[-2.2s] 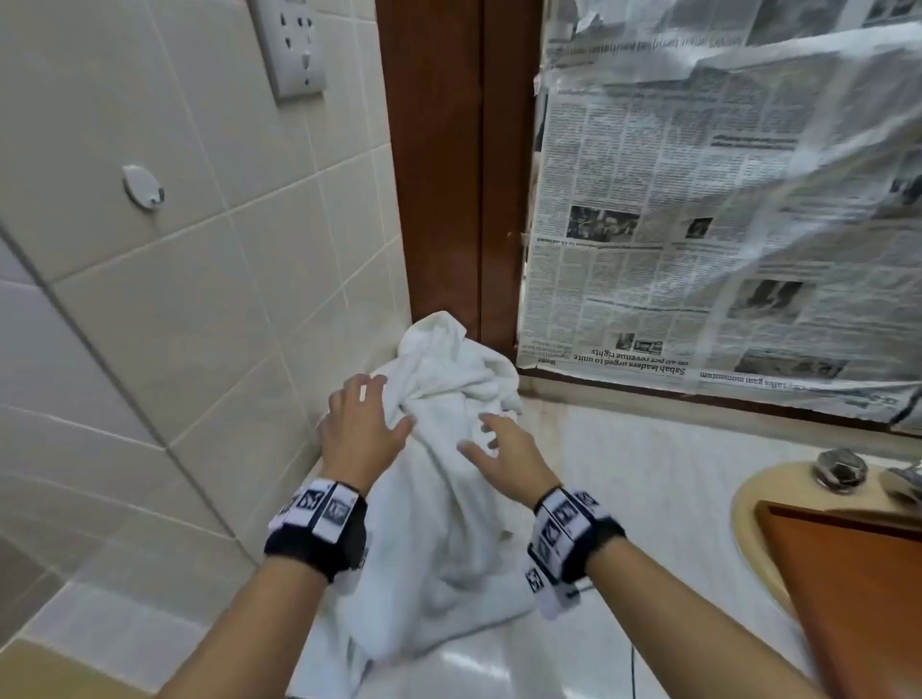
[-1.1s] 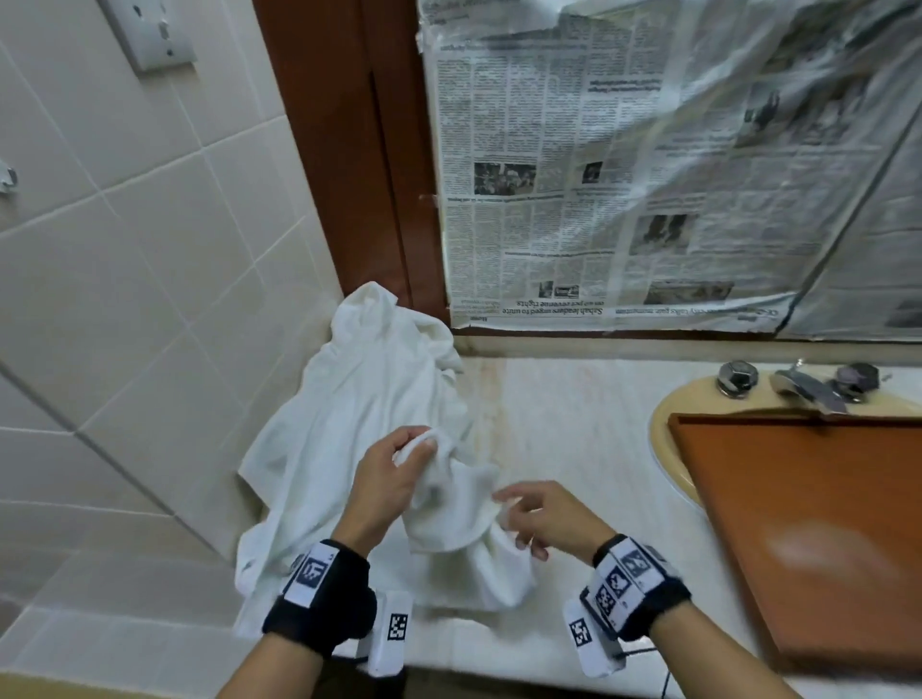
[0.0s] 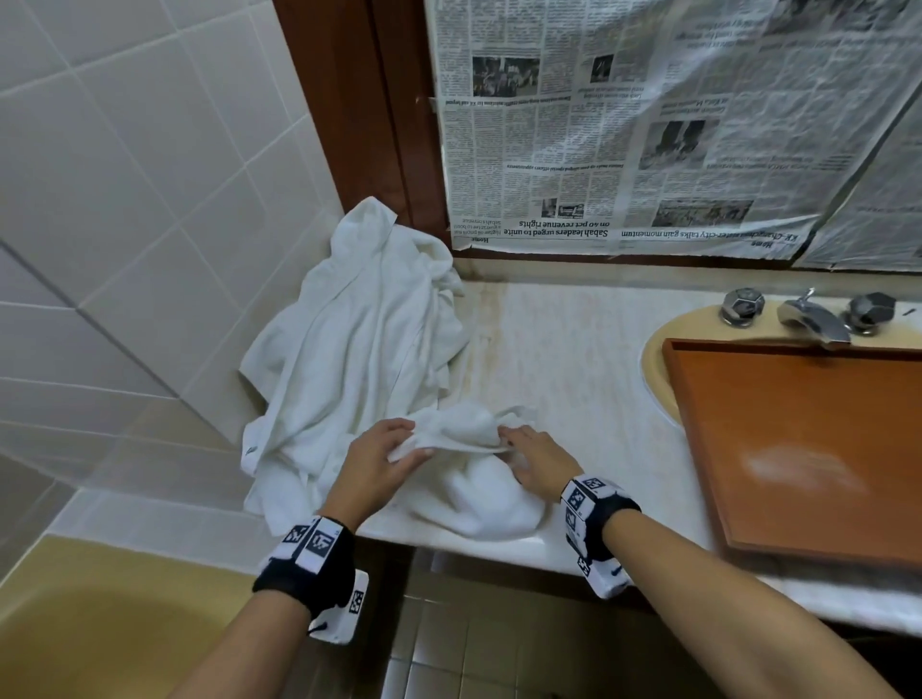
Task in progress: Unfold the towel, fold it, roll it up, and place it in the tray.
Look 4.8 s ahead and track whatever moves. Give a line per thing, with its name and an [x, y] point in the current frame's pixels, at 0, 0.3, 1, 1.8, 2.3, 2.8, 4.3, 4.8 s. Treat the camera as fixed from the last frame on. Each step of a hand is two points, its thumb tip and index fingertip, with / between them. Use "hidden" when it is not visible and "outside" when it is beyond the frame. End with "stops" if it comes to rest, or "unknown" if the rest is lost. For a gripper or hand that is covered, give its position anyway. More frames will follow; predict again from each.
white hand towel: [470, 476] [471, 477] [530, 574] [554, 544] [548, 544] [527, 525] [547, 417] [547, 408]
left hand: [432, 453]/[420, 445] [428, 447]/[424, 441] [498, 482]/[458, 499] [450, 378]/[464, 369] [442, 378]/[446, 373] [426, 375]/[428, 372] [483, 290]/[487, 294] [493, 300]/[487, 289]
right hand: [513, 464]/[500, 436] [518, 461]/[516, 462] [611, 543]/[613, 537] [698, 417]/[708, 409] [703, 422]/[712, 420] [689, 413]/[689, 413] [637, 303]/[633, 304] [619, 308]/[631, 294]

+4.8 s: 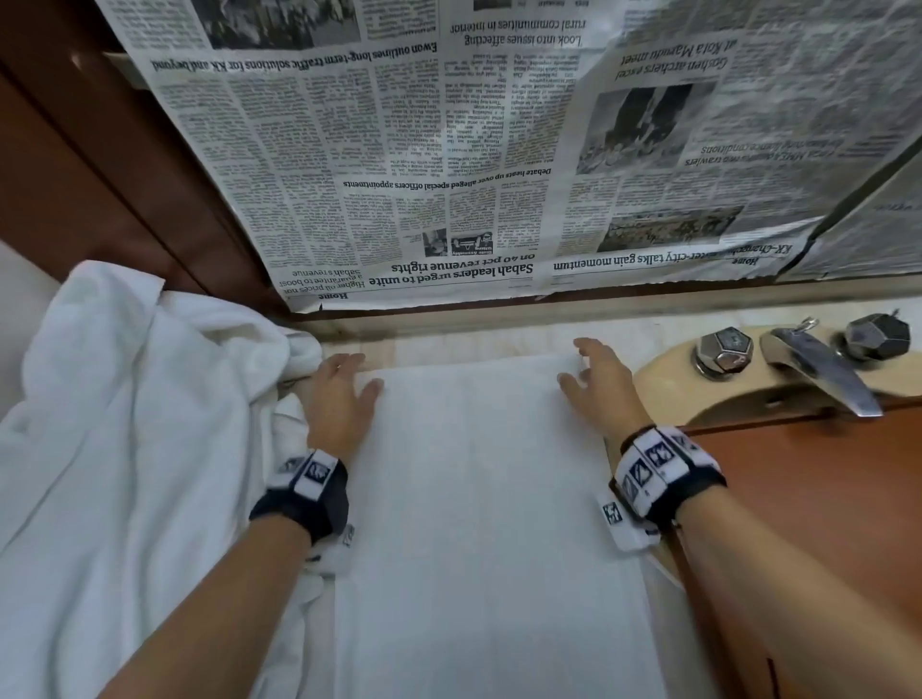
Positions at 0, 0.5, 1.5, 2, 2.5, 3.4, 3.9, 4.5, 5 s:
white hand towel: [483, 548] [478, 555] [493, 569] [514, 583] [478, 582] [403, 591] [425, 577] [439, 555] [452, 545]
left hand: [374, 386]/[362, 365] [426, 452]/[406, 411] [581, 409]/[586, 406] [586, 395]/[588, 392] [492, 377]/[499, 374] [346, 419]/[349, 413] [351, 422]/[354, 403] [404, 436]/[389, 399] [416, 422]/[402, 386]
right hand: [563, 378]/[575, 348] [526, 442]/[542, 400] [601, 571]/[612, 540] [634, 527]/[645, 536] [540, 514]/[550, 524] [372, 536]/[380, 543] [430, 477]/[434, 438] [464, 437]/[472, 396] [478, 421]/[485, 384]

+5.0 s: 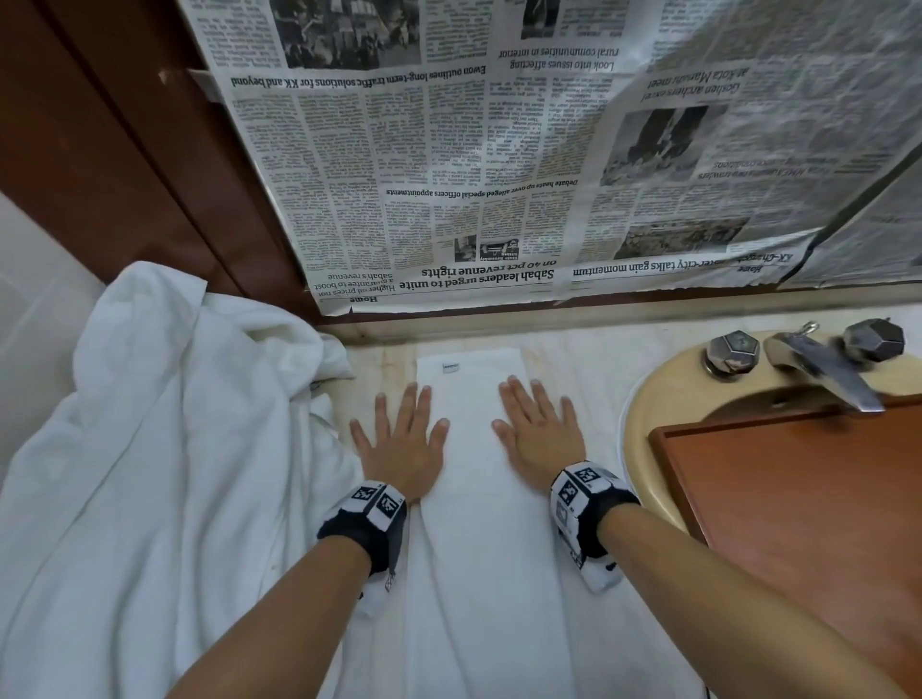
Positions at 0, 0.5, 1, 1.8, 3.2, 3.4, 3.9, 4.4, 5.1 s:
white hand towel: [478, 540] [486, 587] [500, 610] [515, 666] [472, 681] [481, 661] [518, 599] [520, 637] [523, 666]
left hand: [441, 421]/[426, 387] [436, 481]/[429, 440] [453, 537]/[436, 488] [471, 567]/[455, 564] [431, 679]/[428, 613] [441, 668]/[437, 587] [475, 544]/[457, 494] [464, 666]/[463, 586] outside
right hand: [501, 420]/[506, 385] [523, 496]/[522, 455] [542, 564]/[534, 514] outside outside/[491, 658] outside/[504, 604] [545, 529]/[545, 480] [566, 685]/[556, 593] outside/[586, 676]

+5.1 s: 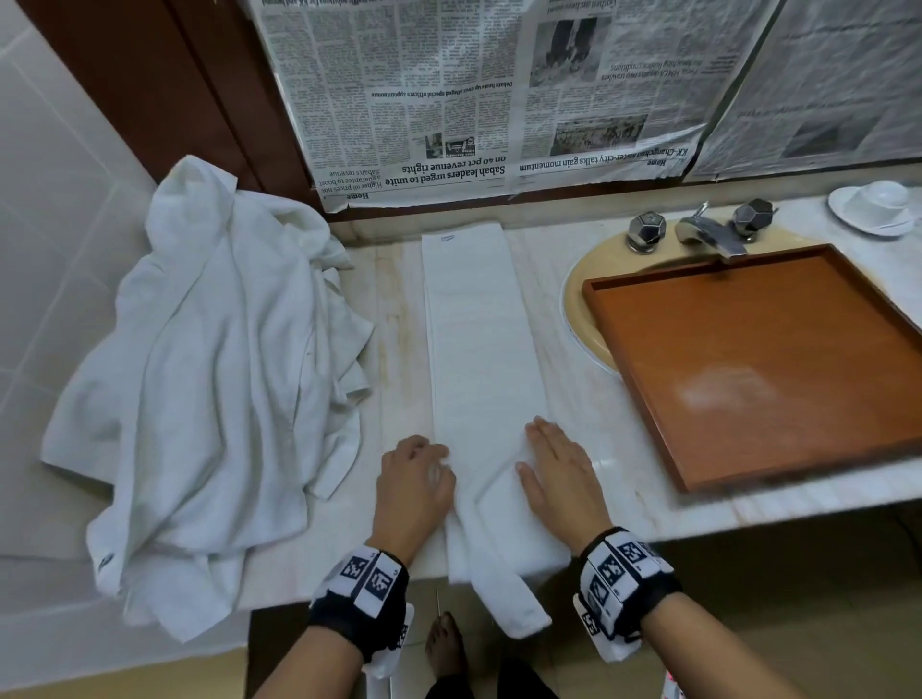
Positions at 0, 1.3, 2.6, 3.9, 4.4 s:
white hand towel: [486, 418] [501, 449] [488, 417] [489, 363] [487, 372]
left hand: [445, 468]/[446, 448] [448, 521]/[461, 500] [475, 486]/[460, 450] [482, 421]/[466, 389] [485, 473]/[468, 437]
right hand: [523, 460]/[530, 426] [468, 636]/[469, 629] [500, 479]/[510, 443] [504, 438]/[502, 407] [525, 464]/[529, 423]

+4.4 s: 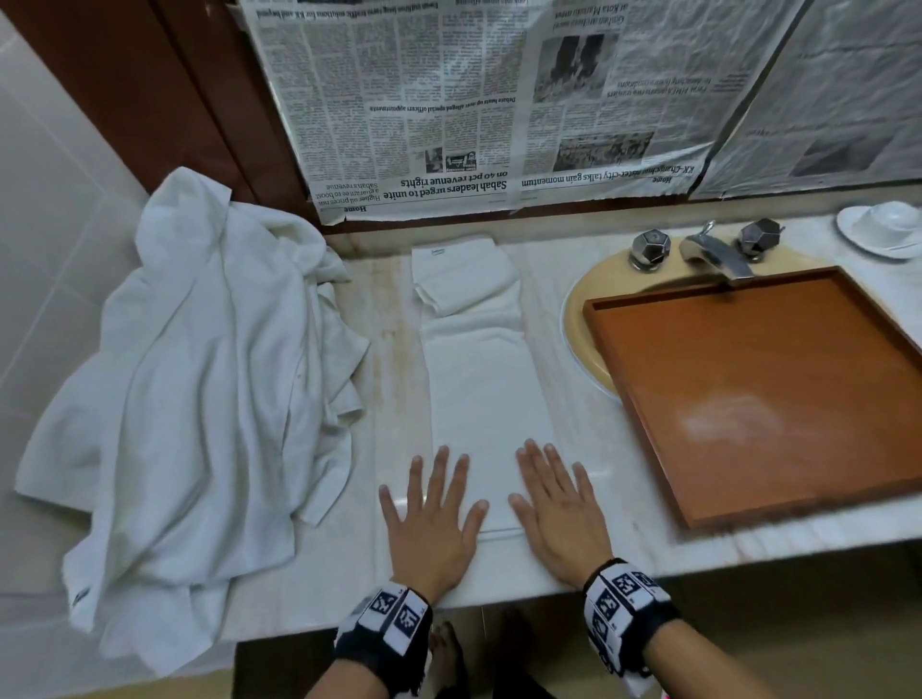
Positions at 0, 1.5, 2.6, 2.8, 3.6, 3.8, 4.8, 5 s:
white hand towel: [483, 396] [497, 411] stops
left hand: [478, 503]/[462, 462] [501, 566]/[488, 545] [498, 560]/[486, 542] [490, 544]/[481, 530] [485, 542]/[476, 532] [490, 569]/[479, 538] [506, 549]/[481, 516] [501, 543]/[484, 514]
right hand: [520, 494]/[526, 450] [546, 559]/[545, 550] [547, 567]/[539, 543] [542, 529]/[534, 524] [543, 579]/[540, 545] [545, 546]/[538, 527] [553, 528]/[546, 507] [555, 526]/[553, 519]

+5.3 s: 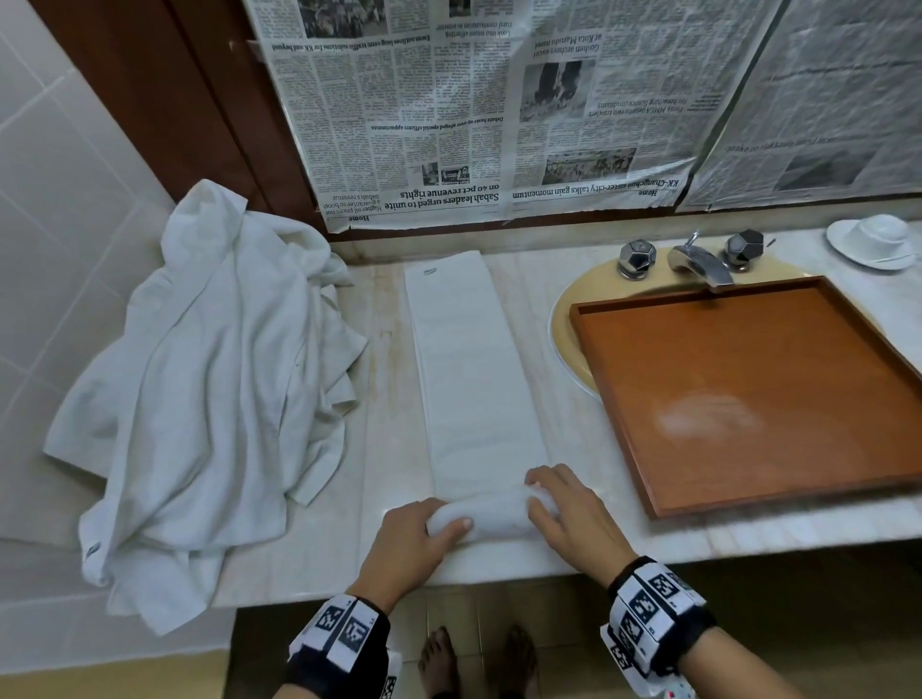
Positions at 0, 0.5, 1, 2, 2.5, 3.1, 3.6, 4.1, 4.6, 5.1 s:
left hand: [466, 516]/[459, 510] [459, 505]/[442, 491] [468, 527]/[464, 496] [474, 487]/[463, 483] [478, 516]/[460, 481] [462, 478]/[456, 462] [456, 463]/[448, 437] [470, 483]/[454, 458] [475, 473]/[463, 447] [476, 473]/[457, 436]
right hand: [531, 500]/[525, 485] [525, 519]/[528, 494] [528, 486]/[530, 494] [499, 502]/[510, 475] [500, 486]/[507, 482] [496, 444]/[520, 473] [486, 468]/[504, 463] [500, 493]/[509, 467] [490, 467]/[494, 462] [489, 470]/[495, 436]

